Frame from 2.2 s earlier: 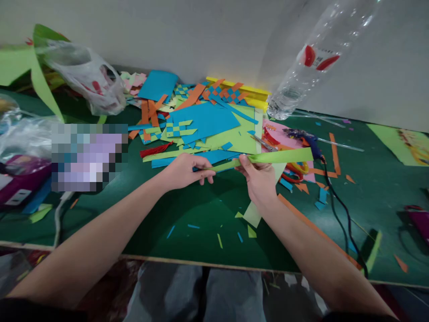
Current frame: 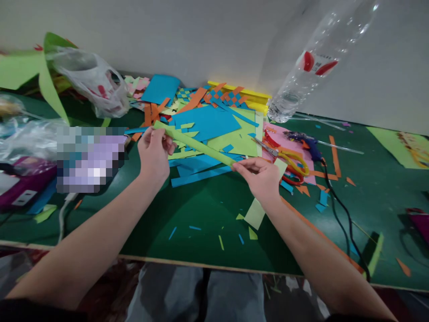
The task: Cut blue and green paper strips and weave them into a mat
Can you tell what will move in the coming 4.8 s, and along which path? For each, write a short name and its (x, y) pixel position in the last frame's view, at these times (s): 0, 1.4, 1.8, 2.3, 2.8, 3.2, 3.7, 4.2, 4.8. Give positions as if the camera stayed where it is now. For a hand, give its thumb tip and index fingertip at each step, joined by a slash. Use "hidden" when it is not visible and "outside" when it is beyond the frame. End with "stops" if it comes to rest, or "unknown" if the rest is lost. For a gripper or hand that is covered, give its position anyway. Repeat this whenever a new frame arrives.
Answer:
light green paper strip: (196, 145) (205, 147) (243, 149) (248, 165) (211, 146) (205, 178) (216, 184) stops
left hand: (166, 130)/(161, 141) (177, 126)/(170, 149) (208, 155)/(205, 167) (209, 166)/(197, 181) (181, 132)/(174, 151) (194, 149)/(194, 141) (219, 191)/(227, 171) (214, 182)/(218, 177) (215, 180)/(212, 180)
right hand: (234, 164)/(235, 165) (244, 157)/(245, 161) (247, 163)/(247, 166) (248, 154)/(254, 176) (255, 148)/(255, 168) (230, 165)/(237, 184) (232, 169)/(241, 181) (289, 143)/(285, 148) (283, 158)/(286, 160)

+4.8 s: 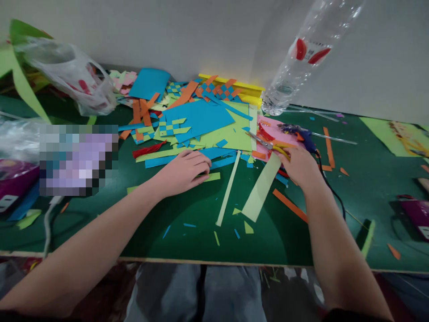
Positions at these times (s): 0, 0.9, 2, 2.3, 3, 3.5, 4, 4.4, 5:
red and yellow scissors: (275, 148) (311, 128) (285, 161) (275, 162) (253, 166) (250, 172) (249, 176) stops
left hand: (209, 176)/(206, 177) (208, 172)/(211, 168) (207, 170)/(211, 168) (207, 170)/(211, 168) (208, 172)/(210, 170) (209, 172)/(211, 171) (208, 173)/(218, 170) (208, 175)/(220, 176) (206, 174)/(220, 176)
right hand: (278, 151)/(280, 153) (319, 137)/(320, 130) (284, 151)/(290, 161) unknown

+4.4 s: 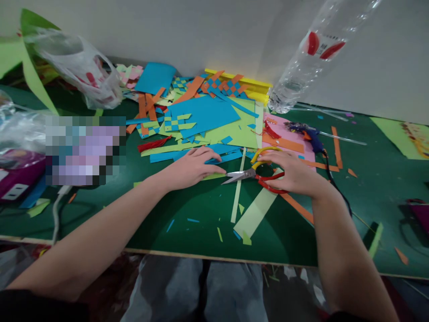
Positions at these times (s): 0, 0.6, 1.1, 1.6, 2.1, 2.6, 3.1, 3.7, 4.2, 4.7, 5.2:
light green paper strip: (211, 176) (210, 177) (209, 178) (209, 177) (215, 175) (216, 175) (213, 177) (210, 178) (204, 184) (203, 185) (206, 182)
red and yellow scissors: (254, 174) (253, 174) (248, 175) (246, 178) (253, 176) (254, 175) (253, 173) (247, 177) (252, 175) stops
right hand: (265, 180)/(257, 164) (262, 179)/(255, 165) (259, 182)/(252, 166) (254, 185)/(248, 171) (263, 182)/(254, 169) (265, 181)/(257, 167) (262, 179)/(255, 165) (255, 184)/(248, 169) (263, 181)/(255, 167) (260, 184)/(252, 169) (261, 181)/(255, 166)

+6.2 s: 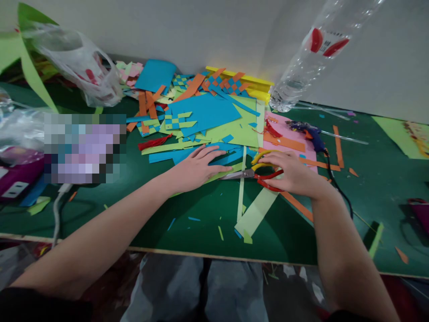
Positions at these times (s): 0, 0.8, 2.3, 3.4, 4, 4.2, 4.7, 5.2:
red and yellow scissors: (254, 174) (246, 178) (243, 182) (252, 180) (244, 180) (241, 179) (241, 180) (236, 182)
left hand: (216, 172)/(230, 169) (213, 173)/(229, 169) (208, 168)/(229, 169) (213, 167)/(225, 159) (216, 169)/(225, 160) (218, 172)/(226, 159) stops
right hand: (263, 180)/(256, 166) (256, 184)/(248, 171) (253, 188)/(246, 174) (262, 188)/(256, 173) (256, 188)/(249, 174) (251, 187)/(244, 172) (249, 186)/(243, 170) (245, 188)/(239, 171)

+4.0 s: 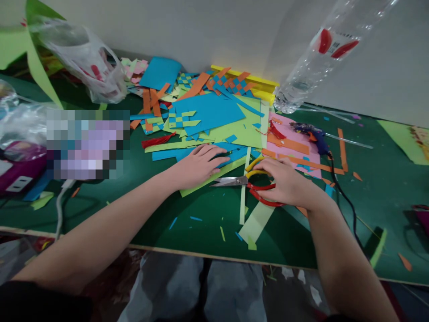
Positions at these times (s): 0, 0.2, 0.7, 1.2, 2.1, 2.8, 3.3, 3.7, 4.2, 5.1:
red and yellow scissors: (247, 181) (244, 180) (243, 181) (238, 182) (241, 183) (242, 181) (238, 180) (237, 180) (236, 181) (231, 183)
left hand: (219, 169)/(228, 160) (220, 173)/(229, 159) (221, 173)/(229, 159) (221, 173)/(230, 159) (227, 175)/(232, 157) (219, 172)/(226, 156) stops
right hand: (258, 189)/(252, 175) (254, 188)/(247, 173) (252, 187)/(246, 170) (248, 189)/(241, 172) (251, 189)/(245, 174) (252, 189)/(248, 176) (247, 188)/(243, 172) (247, 187)/(242, 171) (246, 187)/(239, 173) (241, 190)/(236, 176)

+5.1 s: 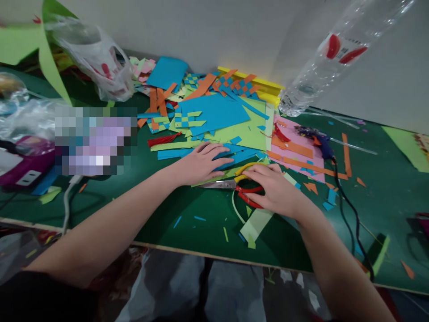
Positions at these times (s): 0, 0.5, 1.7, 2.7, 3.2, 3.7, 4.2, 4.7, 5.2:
light green paper strip: (227, 174) (227, 174) (226, 173) (229, 172) (229, 172) (228, 171) (215, 175) stops
red and yellow scissors: (235, 184) (234, 186) (250, 190) (283, 158) (289, 159) stops
light green paper strip: (180, 145) (180, 145) (180, 145) (180, 145) (180, 145) (180, 145) (158, 148) (150, 144) (220, 134)
left hand: (224, 173)/(232, 161) (223, 174)/(232, 161) (221, 172)/(230, 157) (202, 139)/(207, 134) (223, 177)/(230, 162) (211, 149)/(214, 138) (203, 142)/(204, 138) (200, 128)/(200, 132) (211, 139)/(214, 128)
right hand: (245, 192)/(241, 177) (242, 193)/(237, 179) (261, 194)/(254, 181) (281, 169)/(290, 166) (259, 177)/(250, 165) (259, 175)/(252, 168) (248, 182)/(240, 176) (251, 178)/(242, 171) (239, 181)/(232, 161)

